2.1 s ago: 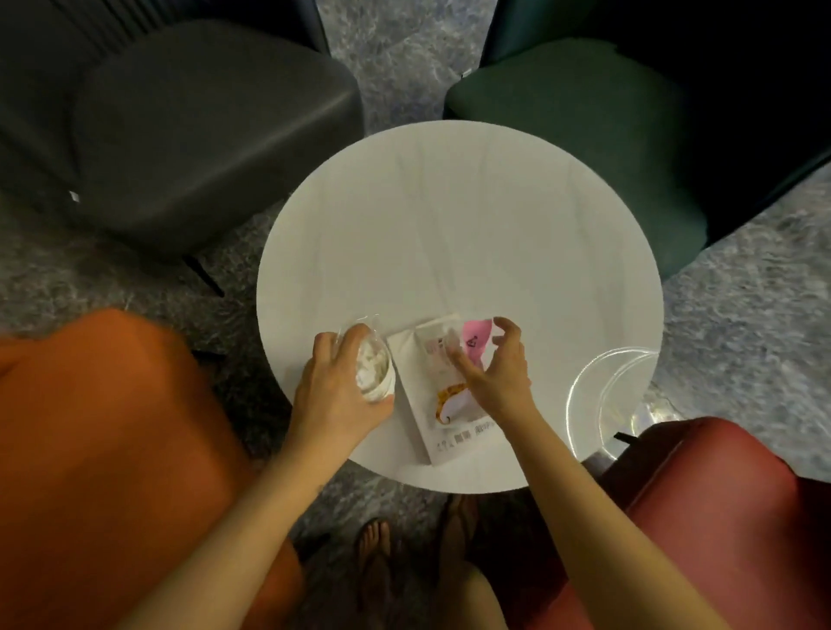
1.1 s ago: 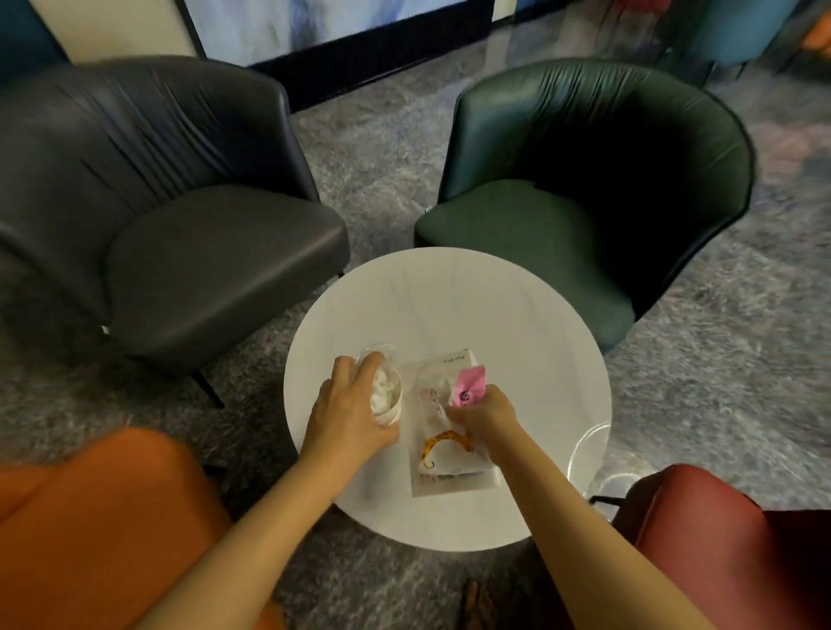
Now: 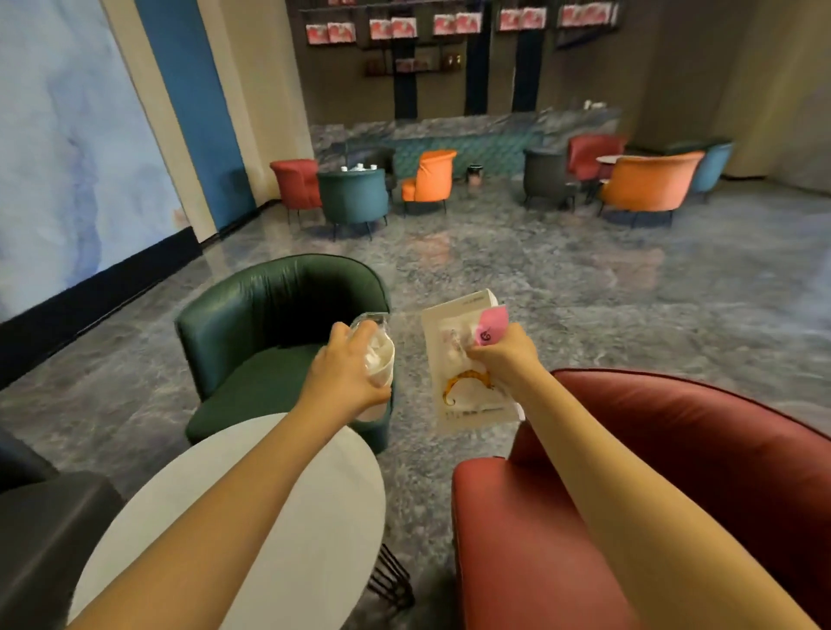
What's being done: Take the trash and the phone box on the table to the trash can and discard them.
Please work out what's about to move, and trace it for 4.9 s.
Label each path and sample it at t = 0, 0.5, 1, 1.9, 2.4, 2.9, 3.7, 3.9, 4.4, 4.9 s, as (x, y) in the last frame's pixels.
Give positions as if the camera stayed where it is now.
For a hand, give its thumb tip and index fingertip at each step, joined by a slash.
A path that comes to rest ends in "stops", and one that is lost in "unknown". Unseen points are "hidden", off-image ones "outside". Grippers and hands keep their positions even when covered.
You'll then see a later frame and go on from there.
stack of paper cups stuffed with trash: (377, 361) outside outside outside outside (755, 168) (634, 138) (623, 139) (583, 133) (557, 130)
white phone box with wrappers and pink note: (470, 361) outside hidden outside outside (777, 172) (653, 144) (640, 144) (594, 139) (568, 134)
left hand: (392, 384)/(377, 329) outside outside outside outside (762, 173)/(753, 158) (637, 141)/(633, 130) (627, 141)/(622, 131) (586, 135)/(582, 128) (559, 131)/(556, 125)
right hand: (459, 343)/(477, 343) outside unknown

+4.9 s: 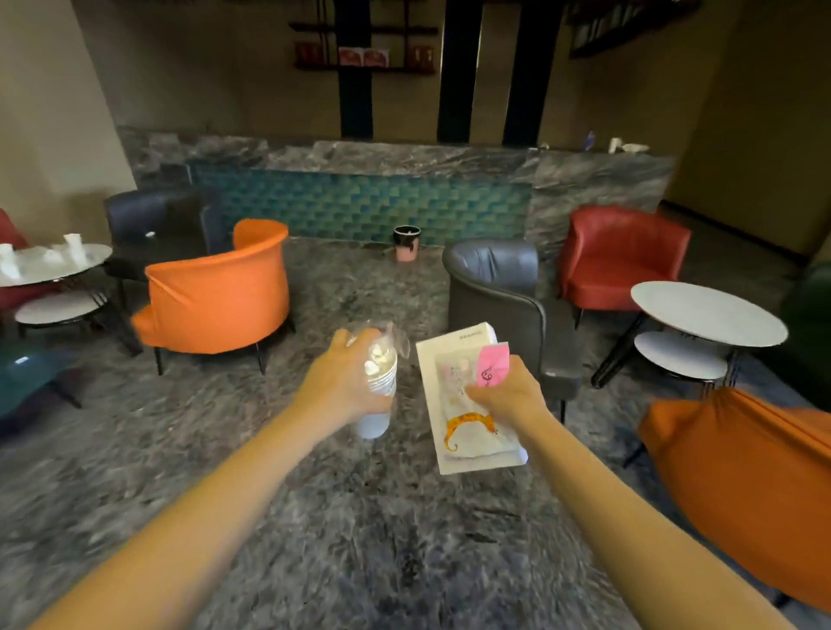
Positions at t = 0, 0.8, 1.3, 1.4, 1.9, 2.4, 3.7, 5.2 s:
stack of paper cups stuffed with trash: (378, 382) (377, 231) (397, 190) (398, 187) (384, 179) (400, 168) (404, 216) hidden
white phone box with wrappers and pink note: (469, 399) (409, 233) (421, 201) (420, 198) (404, 187) (417, 177) (413, 223) hidden
left hand: (393, 395)/(385, 333) (384, 235)/(376, 213) (401, 192)/(397, 178) (403, 189)/(399, 175) (387, 181)/(383, 171) (403, 171)/(401, 161) (406, 217)/(404, 214) (407, 222)/(405, 222)
right hand: (465, 388)/(474, 376) (407, 226)/(411, 227) (419, 194)/(424, 195) (419, 191)/(424, 193) (403, 181)/(408, 183) (415, 173)/(420, 174) (412, 222)/(418, 222) (415, 226)/(417, 227)

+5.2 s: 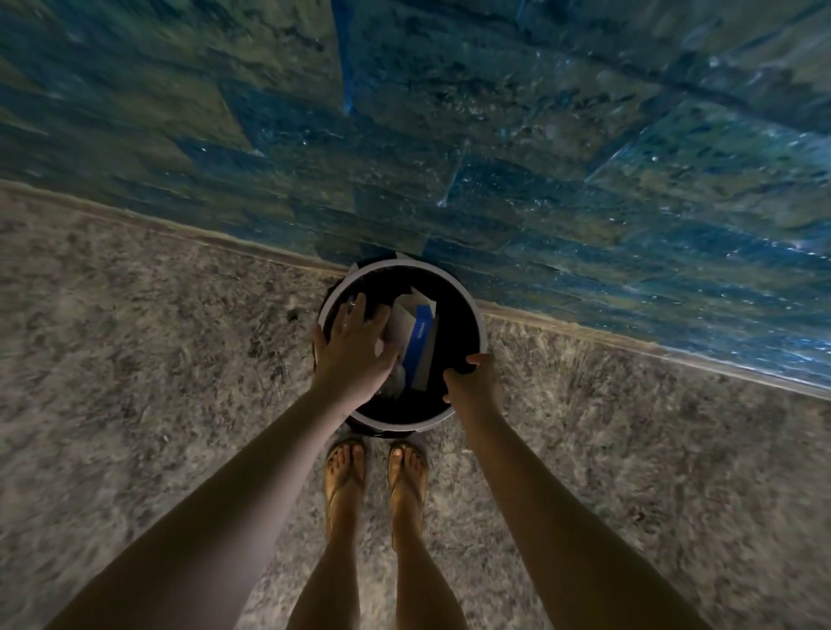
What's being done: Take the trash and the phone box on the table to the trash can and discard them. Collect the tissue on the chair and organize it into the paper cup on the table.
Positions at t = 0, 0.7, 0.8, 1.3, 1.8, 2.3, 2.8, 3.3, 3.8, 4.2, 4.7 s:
left hand: (394, 336)/(385, 299) outside unknown
right hand: (451, 374)/(462, 358) (51, 197)/(99, 142) unknown

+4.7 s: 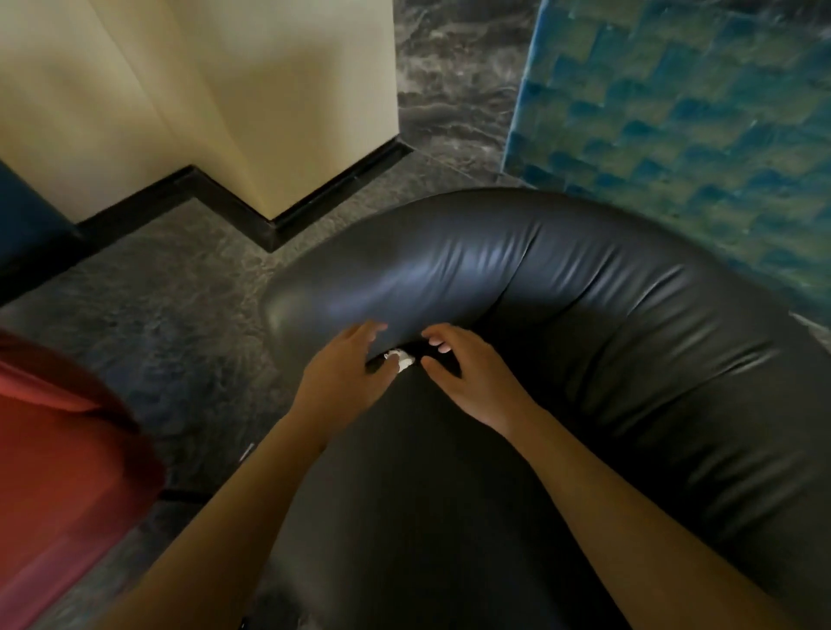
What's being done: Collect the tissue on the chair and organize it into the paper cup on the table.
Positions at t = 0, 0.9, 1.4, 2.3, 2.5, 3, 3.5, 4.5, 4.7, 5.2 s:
small crumpled white tissue: (400, 359) (400, 374) (374, 363) hidden hidden hidden hidden hidden hidden hidden
left hand: (396, 355)/(387, 320) (400, 376)/(399, 366) (379, 361)/(372, 357) unknown
right hand: (421, 361)/(419, 333) (421, 411)/(436, 380) (405, 396)/(415, 363) unknown

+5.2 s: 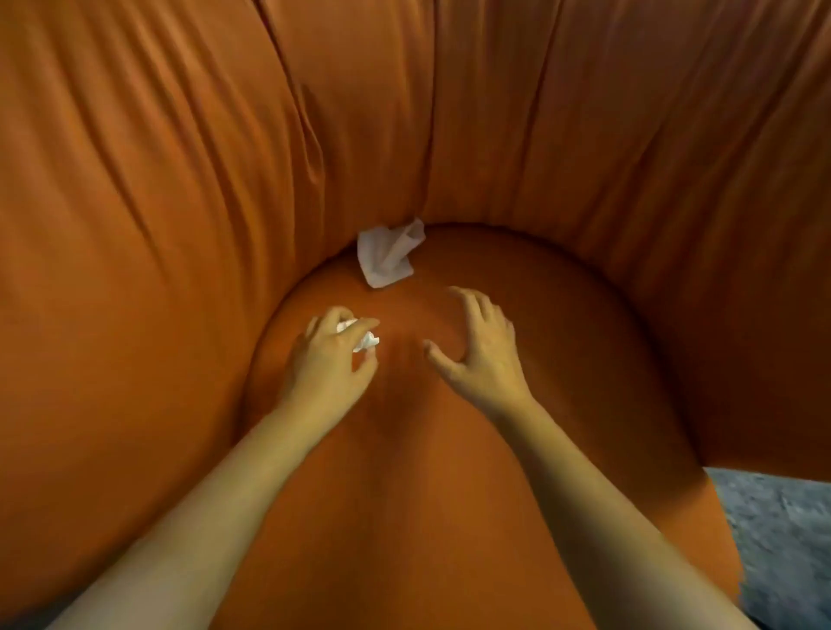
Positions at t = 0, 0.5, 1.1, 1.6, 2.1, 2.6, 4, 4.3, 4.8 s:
small crumpled white tissue: (361, 338) (359, 349) (356, 348) (419, 313) hidden hidden outside outside hidden
loosely folded white tissue: (388, 252) (388, 252) (388, 300) (475, 301) hidden hidden outside outside outside
left hand: (368, 345)/(374, 317) (382, 379)/(371, 346) (376, 373)/(367, 342) (437, 332)/(444, 269) unknown
right hand: (422, 336)/(446, 285) (388, 348)/(416, 297) (394, 319)/(391, 303) (489, 322)/(481, 285) unknown

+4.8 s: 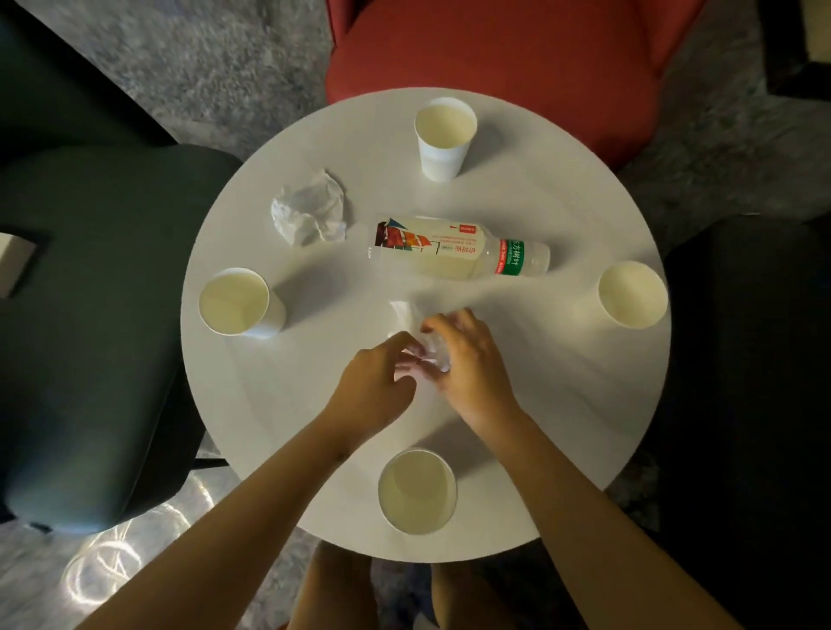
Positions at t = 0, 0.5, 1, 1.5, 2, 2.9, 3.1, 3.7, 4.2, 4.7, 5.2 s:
loosely folded white tissue: (431, 351) (285, 225) (279, 208) (255, 212) (233, 278) hidden hidden hidden hidden hidden hidden
crumpled white tissue: (410, 333) (282, 222) (280, 208) (257, 212) (236, 279) hidden hidden hidden hidden hidden hidden
rounded crumpled white tissue: (310, 210) (310, 210) (297, 188) (268, 205) (273, 226) hidden hidden hidden hidden hidden hidden
white paper cup: (240, 304) (240, 304) (240, 304) (243, 285) (256, 296) (268, 269) (263, 277) (273, 263) (429, 54) (457, 135) (633, 195)
white paper cup: (444, 138) (444, 138) (444, 138) (444, 138) (444, 138) (444, 138) (444, 138) (444, 138) (444, 138) (444, 138) (636, 237)
left hand: (398, 374)/(424, 353) (235, 206)/(246, 189) (217, 295)/(222, 217) (265, 308)/(229, 253) (279, 299)/(259, 259) (281, 294)/(263, 252) (271, 294)/(262, 259) (292, 291)/(277, 236) (455, 88)/(434, 15) (466, 175)/(463, 111) (645, 241)/(653, 160)
right hand: (412, 360)/(425, 327) (304, 249)/(304, 221) (285, 221)/(290, 208) (271, 223)/(267, 193) (241, 283)/(258, 276) (239, 287)/(259, 282) (227, 293)/(266, 307) (247, 255)/(262, 251) (431, 153)/(495, 91) (563, 241)/(631, 195) (577, 293)/(664, 263)

